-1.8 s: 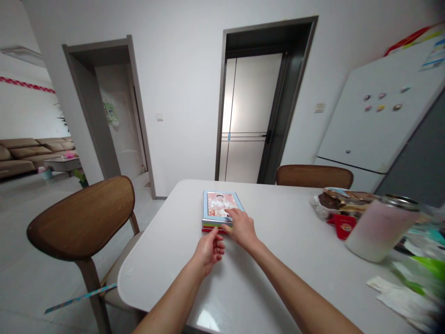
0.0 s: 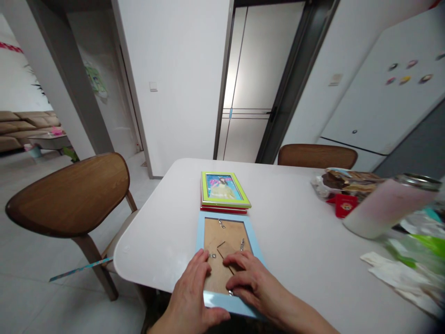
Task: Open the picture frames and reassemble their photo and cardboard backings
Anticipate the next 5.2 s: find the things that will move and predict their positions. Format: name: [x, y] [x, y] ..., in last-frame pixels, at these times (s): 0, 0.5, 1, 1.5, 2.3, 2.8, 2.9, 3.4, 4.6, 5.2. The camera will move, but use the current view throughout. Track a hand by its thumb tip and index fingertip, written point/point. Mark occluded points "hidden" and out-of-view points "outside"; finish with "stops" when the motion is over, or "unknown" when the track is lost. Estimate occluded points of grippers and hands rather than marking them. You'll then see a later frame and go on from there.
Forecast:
light blue picture frame: [229, 260] [229, 258] [230, 258] [233, 257] [244, 258] [247, 256] [247, 258] [246, 254] stops
brown cardboard backing with stand: [228, 257] [228, 257] [228, 257] [229, 251] [170, 252] stops
pink photo with cream printed back: hidden hidden hidden hidden [242, 255] [211, 246] [203, 254] [205, 258] [247, 252] [245, 251]
left hand: [221, 318]/[213, 274] [225, 317]/[212, 264] [230, 317]/[216, 268] [222, 285]/[210, 247] [183, 257]/[178, 235] [196, 250]/[195, 228] [183, 252]/[180, 233] [200, 297]/[199, 257] [230, 295]/[232, 264] [251, 311]/[244, 271]
right hand: [232, 289]/[227, 293] [210, 247]/[209, 251] [223, 227]/[219, 220] [241, 267]/[234, 248] [266, 244]/[262, 225] [268, 241]/[267, 225] [268, 243]/[267, 229] [244, 249]/[241, 231] [257, 236]/[257, 222] [251, 241]/[249, 234]

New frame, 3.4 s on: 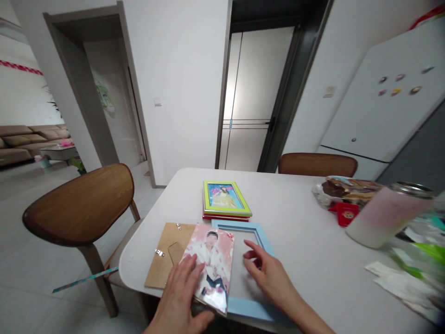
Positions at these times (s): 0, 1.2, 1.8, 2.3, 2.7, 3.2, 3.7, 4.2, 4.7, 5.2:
brown cardboard backing with stand: [172, 257] [172, 257] [172, 257] [172, 257] [172, 257] [172, 259] [245, 259] [248, 259] [247, 261] [241, 262]
pink photo with cream printed back: [208, 265] [249, 260] [247, 260] [249, 266] [246, 261] [247, 260] hidden hidden hidden hidden
left hand: [203, 306]/[202, 265] [233, 304]/[234, 272] [254, 320]/[247, 280] [250, 322]/[247, 286] [238, 318]/[234, 271] [160, 290]/[163, 265] [242, 295]/[238, 272] [253, 322]/[244, 293] [249, 319]/[242, 293] [243, 318]/[238, 293]
right hand: [245, 257]/[243, 240] [259, 244]/[258, 231] [253, 250]/[251, 243] [246, 247]/[245, 241] [243, 240]/[242, 234] [185, 288]/[179, 259] [272, 287]/[259, 268] [267, 256]/[258, 249] [268, 266]/[259, 256] [254, 301]/[240, 286]

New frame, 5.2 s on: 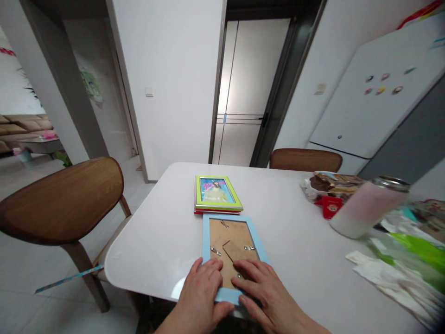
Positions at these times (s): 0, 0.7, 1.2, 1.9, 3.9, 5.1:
light blue picture frame: [234, 255] [230, 256] [230, 256] [231, 260] [284, 245] [286, 239]
brown cardboard backing with stand: [233, 253] [233, 253] [233, 253] [233, 253] [279, 242] hidden
lime green picture frame: [217, 192] [217, 192] [217, 192] [217, 192] [217, 192] [211, 208]
blue photo of woman in gown: [216, 191] [216, 191] [216, 191] [216, 191] [216, 191] [211, 207]
left hand: [231, 310]/[227, 286] [227, 312]/[223, 288] [233, 320]/[225, 280] [232, 323]/[224, 287] [287, 287]/[250, 247] [201, 217]/[200, 213]
right hand: [241, 293]/[229, 279] [220, 254]/[212, 248] [222, 221]/[223, 224] [221, 222]/[223, 223] [286, 247]/[271, 233] [210, 234]/[206, 224]

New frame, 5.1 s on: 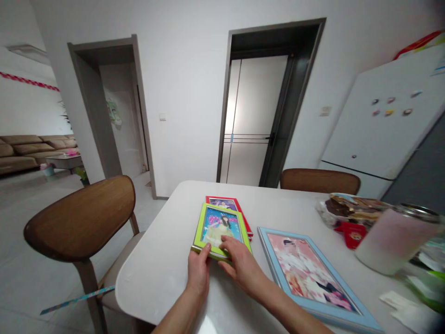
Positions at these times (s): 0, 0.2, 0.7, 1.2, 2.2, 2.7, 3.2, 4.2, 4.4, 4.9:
lime green picture frame: [222, 231] [232, 252] [236, 291] [233, 286] [233, 287] [232, 287] [241, 300] [244, 285] [243, 282] [241, 287]
brown cardboard backing with stand: hidden hidden [236, 291] [233, 285] [233, 285] [231, 284] [226, 273] [164, 278] stops
blue photo of woman in gown: [222, 229] [237, 252] hidden hidden hidden hidden hidden [236, 274] [204, 270] [196, 280]
left hand: [213, 240]/[212, 235] [236, 286]/[224, 254] outside/[258, 315] [205, 300]/[207, 270] unknown
right hand: [222, 259]/[218, 248] [247, 247]/[242, 228] [261, 290]/[259, 259] [213, 281]/[213, 282] [222, 258]/[218, 251] [241, 305]/[236, 279] [241, 286]/[233, 261] [255, 260]/[259, 237] [261, 266]/[260, 244] [256, 276]/[252, 265]

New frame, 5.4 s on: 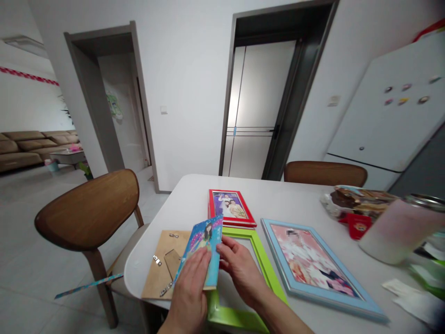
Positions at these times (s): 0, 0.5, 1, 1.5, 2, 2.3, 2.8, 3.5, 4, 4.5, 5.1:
brown cardboard backing with stand: [170, 265] [170, 265] [170, 265] [175, 265] [227, 267] [244, 267] stops
blue photo of woman in gown: [200, 254] [252, 274] [243, 269] [242, 271] [242, 271] hidden hidden hidden hidden hidden hidden
left hand: [203, 282]/[211, 254] [223, 277]/[214, 253] [230, 309]/[235, 279] [152, 300]/[161, 272] [214, 304]/[215, 276] [236, 306]/[237, 287] outside/[238, 300] outside/[238, 304] [236, 333]/[234, 306] [237, 333]/[233, 310] outside/[235, 298]
right hand: [216, 244]/[209, 236] [260, 258]/[251, 244] [253, 251]/[249, 250] [185, 291]/[186, 267] [244, 297]/[232, 274] [265, 298]/[252, 278] [253, 268]/[243, 262] [267, 266]/[262, 268] [258, 306]/[241, 306] [224, 265]/[220, 269] [230, 234]/[232, 238]

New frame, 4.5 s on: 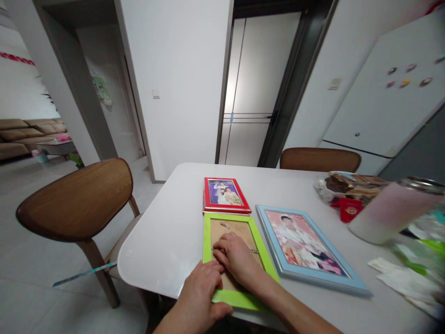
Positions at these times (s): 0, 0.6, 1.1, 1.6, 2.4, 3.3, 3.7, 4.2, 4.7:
lime green picture frame: [236, 256] [238, 260] [236, 256] [286, 239] [304, 239] [304, 229] stops
brown cardboard backing with stand: [235, 255] [235, 255] [236, 255] [271, 239] hidden hidden hidden hidden hidden
blue photo of woman in gown: hidden hidden hidden [288, 238] [304, 235] [304, 226] stops
red picture frame with purple photo: [225, 194] [225, 194] [225, 194] [225, 194] [225, 192] [192, 222] [235, 260] stops
left hand: [229, 314]/[226, 293] [234, 325]/[228, 282] [232, 310]/[219, 294] [309, 267]/[264, 220] [245, 213]/[246, 204] unknown
right hand: [218, 251]/[215, 255] [225, 221]/[227, 224] [262, 223]/[257, 223] [320, 234]/[313, 220] [298, 279]/[287, 245] [235, 233]/[237, 219] [263, 255]/[254, 237] [263, 249]/[254, 245] [254, 247]/[247, 247]

